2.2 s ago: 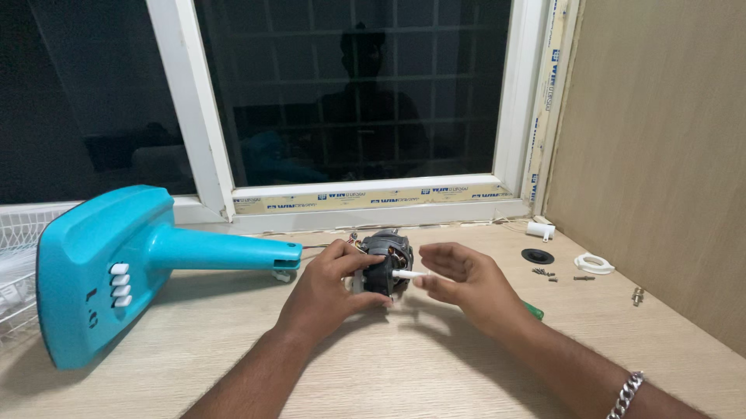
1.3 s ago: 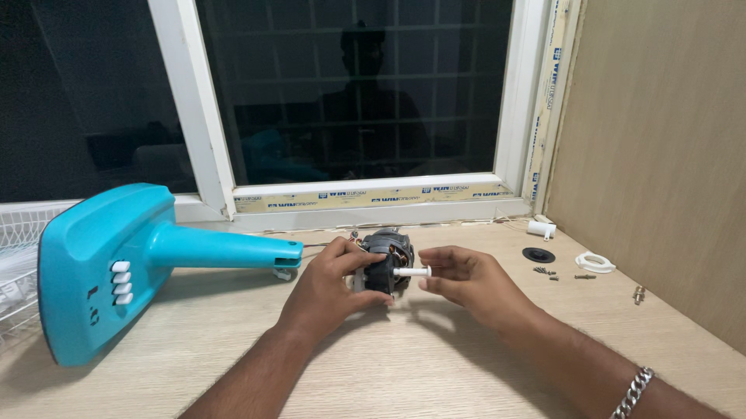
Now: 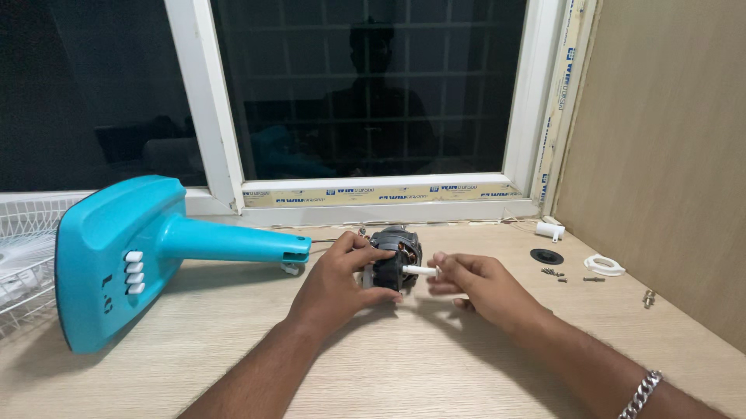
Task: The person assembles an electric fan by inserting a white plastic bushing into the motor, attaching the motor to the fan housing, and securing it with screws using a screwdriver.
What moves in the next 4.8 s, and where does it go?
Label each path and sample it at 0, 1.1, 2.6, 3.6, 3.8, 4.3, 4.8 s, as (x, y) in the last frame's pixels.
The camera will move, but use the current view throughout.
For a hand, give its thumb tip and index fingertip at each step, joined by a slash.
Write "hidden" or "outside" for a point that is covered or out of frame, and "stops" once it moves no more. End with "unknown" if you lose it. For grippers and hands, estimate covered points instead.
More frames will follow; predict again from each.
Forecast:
left hand: (398, 306)/(392, 256) (399, 305)/(392, 257) (399, 306)/(390, 258) (398, 306)/(391, 256) (397, 304)/(390, 257) (380, 277)/(380, 256) (368, 273)/(361, 251)
right hand: (443, 262)/(429, 266) (440, 265)/(431, 264) (439, 264)/(433, 266) (431, 274)/(425, 264) (432, 277)/(431, 270) (438, 266)/(433, 270) (433, 275)/(428, 271)

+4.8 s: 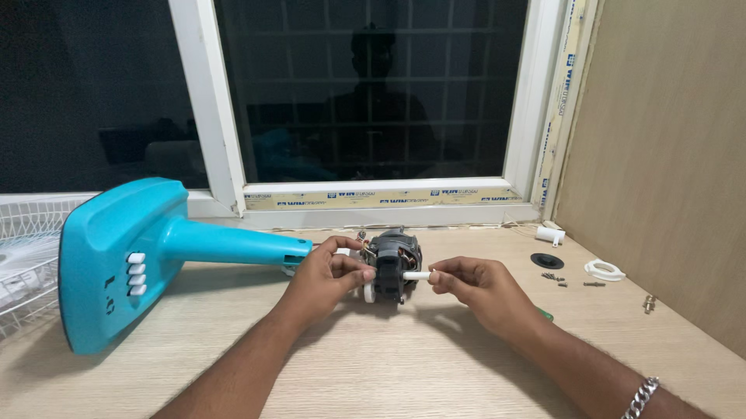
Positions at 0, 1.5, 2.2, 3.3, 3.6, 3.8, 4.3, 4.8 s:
small metal screw: (563, 285) hidden (560, 288) hidden hidden hidden hidden (405, 241)
left hand: (370, 277)/(362, 255) (380, 227)/(378, 236) (360, 221)/(364, 235) (395, 320)/(396, 242) (386, 305)/(386, 236) (380, 296)/(388, 234) (388, 295)/(384, 239) (383, 294)/(383, 264)
right hand: (434, 280)/(429, 276) (559, 269)/(556, 260) (563, 288)/(562, 286) (517, 241)/(519, 250) (458, 239)/(454, 242) (433, 249)/(427, 243) (415, 241)/(415, 230) (413, 246)/(410, 234)

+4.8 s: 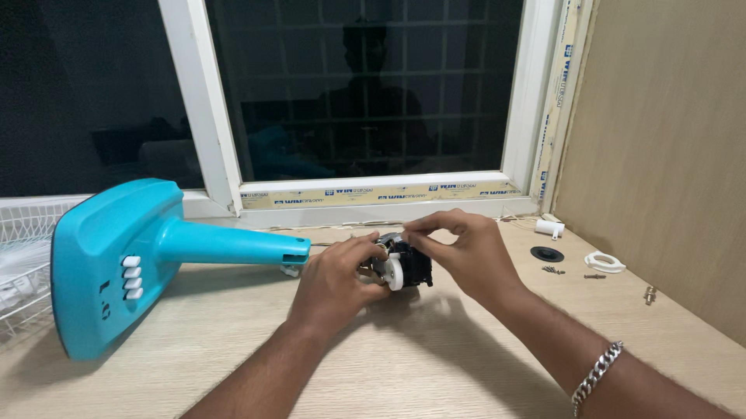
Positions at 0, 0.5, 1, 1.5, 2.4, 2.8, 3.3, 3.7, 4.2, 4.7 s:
fan motor with black gearbox and white pin: (402, 261) (402, 264) (404, 265) (403, 263) (401, 265) (402, 266) (403, 265) (404, 265) (399, 261) (390, 251)
right hand: (411, 241)/(409, 230) (401, 252)/(412, 241) (394, 253)/(400, 244) (393, 236)/(404, 228) (404, 240)/(402, 235) (403, 245)/(401, 243) (404, 254)/(401, 247) (409, 249)/(396, 234) (403, 213)/(405, 202) (505, 302)/(526, 289)

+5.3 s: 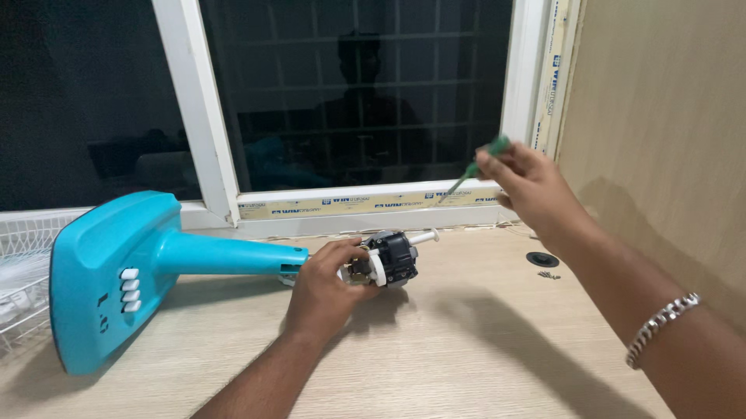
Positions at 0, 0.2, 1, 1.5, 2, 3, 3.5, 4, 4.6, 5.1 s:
green screwdriver: (478, 166) (440, 147) (406, 215) (407, 219) (403, 221) (390, 226) (386, 233) stops
right hand: (484, 162)/(479, 168) (447, 142)/(435, 140) (410, 221)/(410, 204) (415, 222)/(402, 204) (416, 235)/(397, 206) (406, 228)/(383, 196) (393, 235)/(375, 207) (383, 220)/(365, 202) (386, 233)/(370, 209) (399, 234)/(380, 207)

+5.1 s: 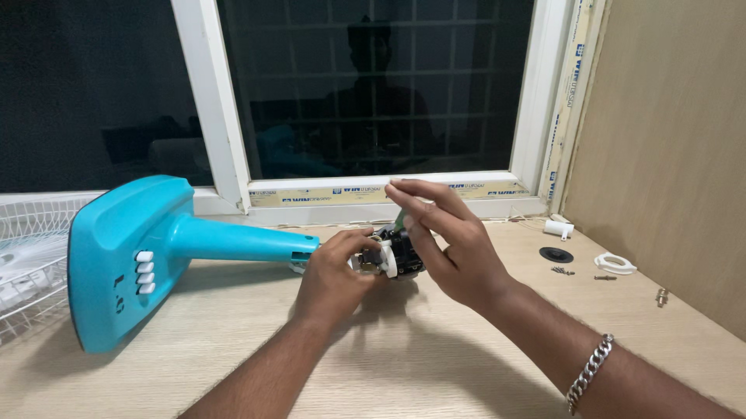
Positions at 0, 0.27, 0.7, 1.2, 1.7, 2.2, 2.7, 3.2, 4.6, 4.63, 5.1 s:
green screwdriver: (401, 220) (401, 220) (401, 220) (400, 221) (398, 223) (399, 223) (400, 224) (401, 224) (401, 209) (405, 211) (427, 195)
left hand: (381, 273)/(379, 250) (383, 277)/(379, 251) (381, 277)/(378, 251) (380, 276)/(378, 250) (380, 275)/(379, 250) (379, 278)/(379, 252) (382, 279)/(379, 254) (380, 276)/(378, 251) (385, 279)/(374, 248) (385, 279)/(375, 249) (397, 283)/(373, 224)
right hand: (410, 225)/(392, 197) (398, 230)/(385, 203) (402, 230)/(387, 202) (411, 231)/(392, 204) (403, 229)/(384, 203) (395, 234)/(381, 211) (396, 232)/(384, 205) (410, 230)/(393, 199) (406, 221)/(413, 201) (407, 223)/(415, 204) (444, 184)/(433, 187)

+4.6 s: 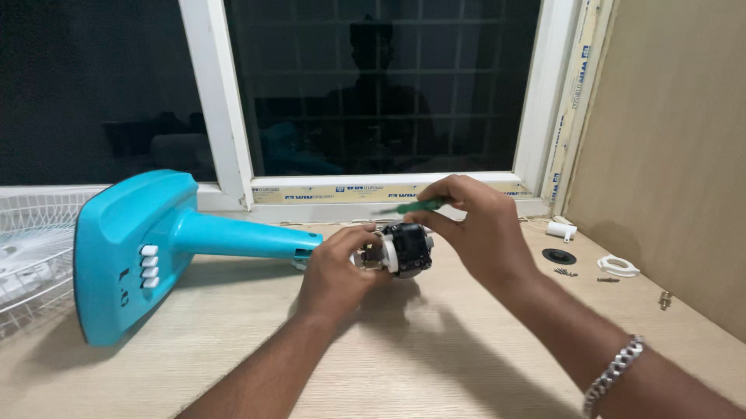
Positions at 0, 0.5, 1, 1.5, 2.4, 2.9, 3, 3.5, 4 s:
green screwdriver: (414, 207) (437, 191) (443, 205) (431, 204) (428, 206) (411, 211) (409, 209) (412, 198) (413, 195)
left hand: (391, 275)/(382, 245) (403, 279)/(380, 220) (398, 280)/(397, 235) (401, 280)/(398, 234) (401, 282)/(400, 230) (394, 274)/(396, 223) (392, 273)/(393, 226) (392, 273)/(393, 226) (396, 273)/(385, 209)
right hand: (416, 220)/(424, 200) (454, 181)/(443, 184) (444, 195)/(453, 195) (424, 210)/(432, 203) (430, 208)/(414, 175) (424, 223)/(388, 183) (417, 218)/(386, 183) (409, 210)/(395, 194) (407, 209)/(397, 193)

